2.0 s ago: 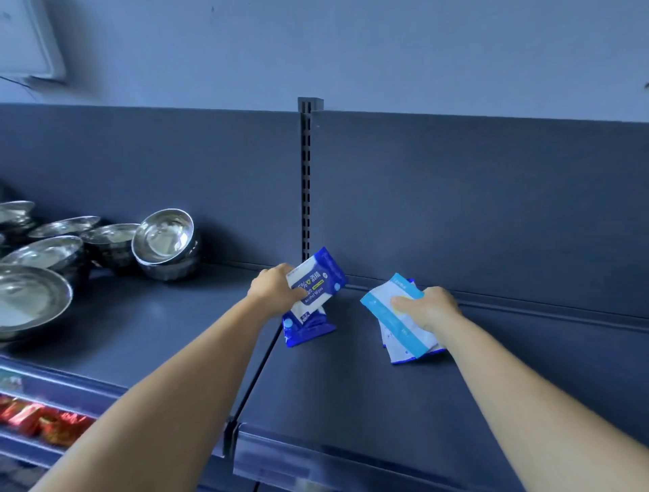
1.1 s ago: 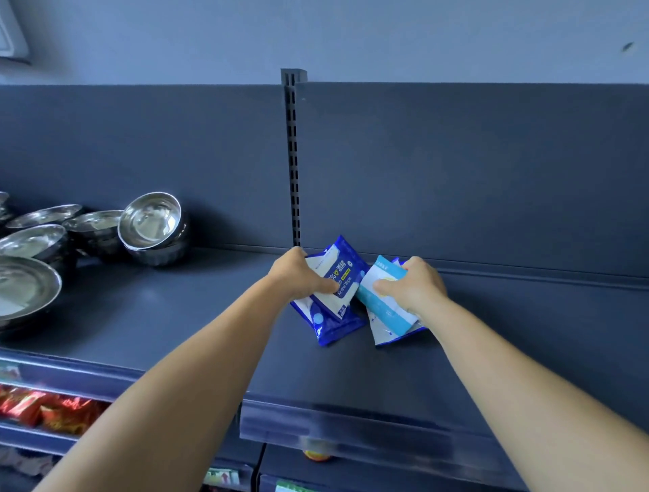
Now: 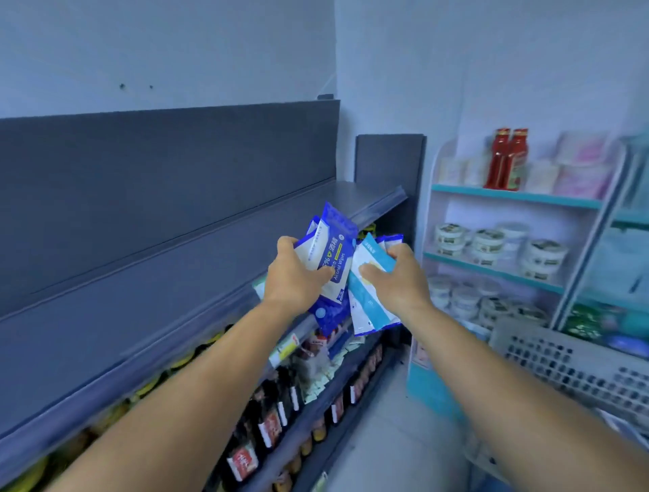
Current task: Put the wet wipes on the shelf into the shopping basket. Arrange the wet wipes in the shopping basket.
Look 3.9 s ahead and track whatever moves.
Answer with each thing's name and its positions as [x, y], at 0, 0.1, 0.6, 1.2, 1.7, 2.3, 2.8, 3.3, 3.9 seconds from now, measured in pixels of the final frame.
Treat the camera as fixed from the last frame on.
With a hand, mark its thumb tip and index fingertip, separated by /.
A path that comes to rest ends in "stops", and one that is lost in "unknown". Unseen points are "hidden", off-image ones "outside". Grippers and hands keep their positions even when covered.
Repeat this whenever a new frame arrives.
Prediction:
bunch of dark blue wipe packs: [331, 262] [383, 269] [623, 359] outside [634, 440] [636, 422] stops
bunch of teal and white wipe packs: [371, 287] [420, 296] outside outside outside outside stops
left hand: [331, 264]/[303, 246] [383, 273]/[357, 255] [636, 365]/[604, 338] outside/[639, 377] [630, 430]/[599, 403] [564, 400]/[544, 378] [522, 407]/[516, 380] [526, 413]/[514, 387] [521, 398]/[521, 398]
right hand: [362, 263]/[379, 253] [415, 272]/[431, 266] outside outside outside [584, 398]/[585, 387] [541, 405]/[540, 387] [539, 415]/[544, 389] [547, 410]/[546, 398]

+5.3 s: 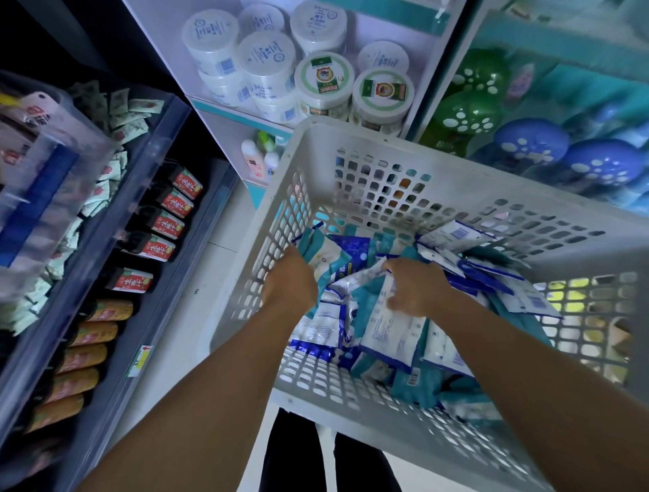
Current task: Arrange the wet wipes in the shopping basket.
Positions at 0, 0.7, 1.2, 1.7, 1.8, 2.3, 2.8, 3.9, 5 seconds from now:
teal wipe pack with white stripe: [322, 259] [307, 262] [307, 265] [336, 228] [344, 225] [351, 219] [333, 223] [338, 225] [338, 225]
pair of blue and white alcohol wipe packs: hidden [323, 246] [325, 262] [378, 238] [389, 239] [400, 243] [399, 246] [495, 364] [491, 415]
white wipe pack with blue edges: [392, 327] [392, 327] [392, 327] [392, 327] [392, 327] [392, 327] [392, 327] [430, 340] [443, 362]
left hand: [305, 268]/[293, 256] [295, 296]/[275, 265] [295, 293]/[278, 268] [315, 253]/[304, 221] [319, 243]/[312, 212] [336, 221]/[341, 197] [342, 255]/[341, 251] [434, 338]/[420, 284] [443, 325]/[436, 308]
right hand: [387, 298]/[380, 265] [344, 269]/[327, 224] [335, 279]/[320, 249] [382, 224]/[391, 209] [398, 228]/[410, 219] [408, 233]/[423, 231] [406, 237]/[422, 225] [501, 346]/[505, 322] [477, 371]/[475, 350]

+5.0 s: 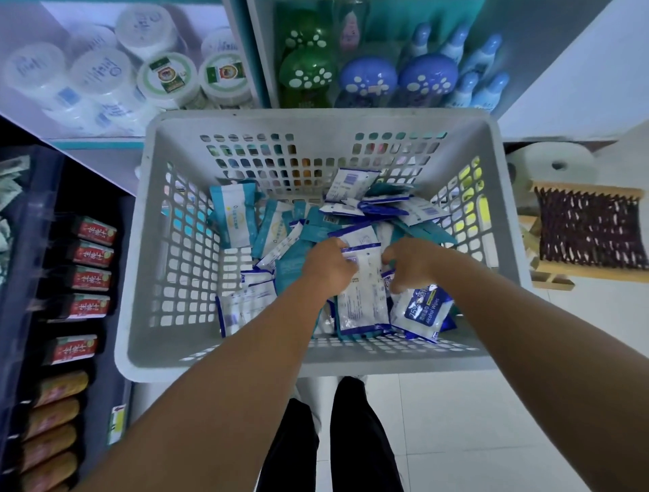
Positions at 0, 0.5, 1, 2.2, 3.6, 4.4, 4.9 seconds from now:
white wipe pack with blue edges: [362, 289] [385, 296] [363, 308] [363, 308] [363, 308] hidden hidden
teal wipe pack with barcode: hidden hidden [316, 236] [272, 206] [287, 227] [344, 223] [314, 235]
blue and white alcohol wipe pack: [246, 307] [246, 307] [246, 307] [246, 307] [246, 301] [365, 292] [338, 312]
left hand: [354, 260]/[347, 249] [394, 271]/[379, 252] [308, 279]/[304, 248] [217, 232]/[217, 219] [256, 288]/[246, 282] [359, 262]/[337, 285] [303, 235]/[284, 216]
right hand: [392, 285]/[390, 270] [399, 273]/[397, 255] [324, 244]/[329, 238] [280, 190]/[280, 198] [284, 200]/[286, 203] [354, 197]/[355, 194] [310, 212]/[309, 209]

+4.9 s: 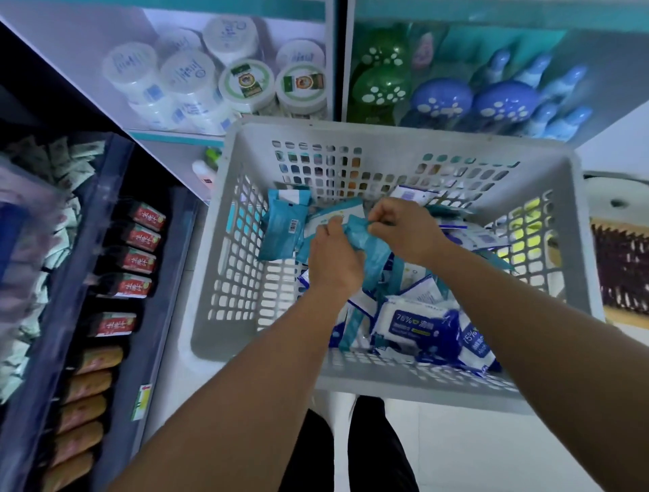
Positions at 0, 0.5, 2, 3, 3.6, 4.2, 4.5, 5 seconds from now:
teal wipe pack with barcode: [367, 249] [284, 229] [286, 223] stops
teal wipe pack with white stripe: hidden [390, 285] [325, 254] [300, 264] stops
blue and white alcohol wipe pack: hidden hidden hidden [368, 279] [425, 269] [532, 323] [493, 347] [492, 322]
blue and white alcohol wipe pack: hidden hidden hidden [361, 243] [397, 215] [442, 261] [429, 245] [410, 211]
left hand: [359, 248]/[341, 226] [287, 254]/[279, 237] [267, 250]/[275, 228] [341, 260]/[339, 258] [365, 229]/[364, 231] [426, 248]/[433, 238] [408, 239]/[414, 232] [388, 217]/[392, 208]
right hand: [370, 226]/[369, 223] [405, 265]/[379, 249] [331, 227]/[328, 214] [378, 262]/[377, 257] [452, 234]/[442, 234] [536, 255]/[522, 257] [497, 287]/[493, 298] [473, 227]/[469, 198]

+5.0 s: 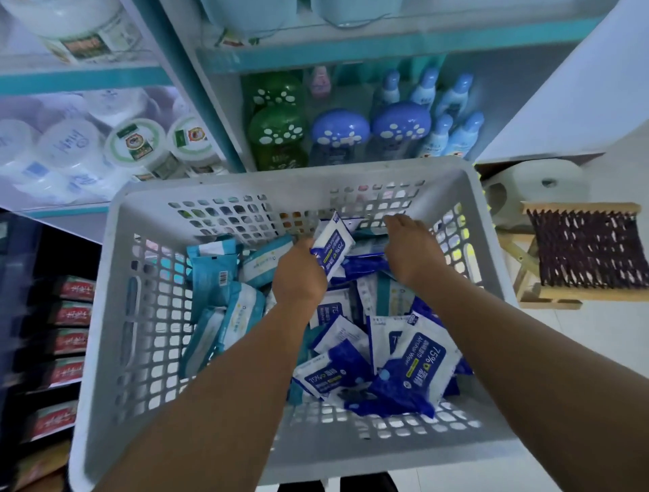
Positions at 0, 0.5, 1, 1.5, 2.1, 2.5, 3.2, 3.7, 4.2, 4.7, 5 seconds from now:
blue and white alcohol wipe pack: [332, 246] [343, 239] hidden hidden hidden hidden hidden hidden hidden hidden hidden
teal wipe pack with barcode: hidden [380, 223] [382, 246] [340, 256] [218, 332] [224, 335] [234, 339] stops
teal wipe pack with white stripe: hidden hidden hidden [379, 270] [231, 294] [249, 301] [259, 308] stops
teal wipe pack with white stripe: [388, 295] [388, 295] [388, 295] [388, 295] [388, 295] [388, 295] [388, 296] [382, 293] [350, 298] [256, 281] [248, 277]
left hand: [310, 257]/[314, 245] [316, 241]/[328, 223] [363, 241]/[367, 238] [314, 261]/[319, 259] [182, 308]/[204, 297] [248, 310]/[260, 272] [336, 323]/[338, 316] [305, 326]/[321, 311] [305, 333]/[304, 331] [191, 284]/[202, 276] [179, 276]/[191, 256]
right hand: [398, 249]/[390, 220] [410, 231]/[397, 211] [393, 258]/[393, 240] [408, 261]/[403, 258] [262, 274]/[263, 269] [291, 290]/[284, 275] [398, 299]/[375, 270] [390, 293]/[382, 276] [354, 284]/[353, 274] [271, 266]/[271, 250] [259, 262]/[257, 244]

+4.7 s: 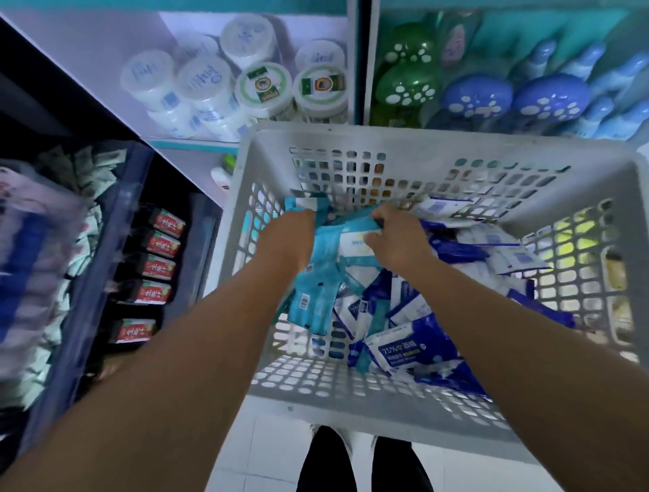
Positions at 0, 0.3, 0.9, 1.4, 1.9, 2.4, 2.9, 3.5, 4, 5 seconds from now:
teal wipe pack with white stripe: [350, 242] [336, 239] [358, 229] stops
teal wipe pack with white stripe: [373, 333] [373, 333] [371, 329] [365, 351] [350, 282] [322, 225] [304, 229] stops
white wipe pack with blue edges: hidden hidden hidden [417, 311] [476, 268] [499, 260] [485, 271] [485, 271] [485, 271] hidden
bunch of blue alcohol wipe packs: hidden hidden hidden hidden [402, 295] [402, 295] [402, 295] [402, 295] [371, 305] [514, 269]
left hand: [294, 231]/[303, 226] [281, 222]/[293, 205] [359, 313]/[371, 296] [378, 317]/[376, 303] [330, 251]/[340, 249] [333, 258]/[359, 221] [329, 260]/[340, 239] [332, 278]/[340, 239] [369, 336]/[367, 302] [501, 250]/[462, 216]
right hand: [370, 230]/[371, 215] [352, 226]/[351, 208] [399, 301]/[387, 297] [427, 304]/[423, 297] [502, 245]/[496, 229] [453, 267]/[441, 234] [410, 296]/[403, 285] [376, 310]/[348, 252] [382, 321]/[372, 297] [533, 225]/[532, 221]

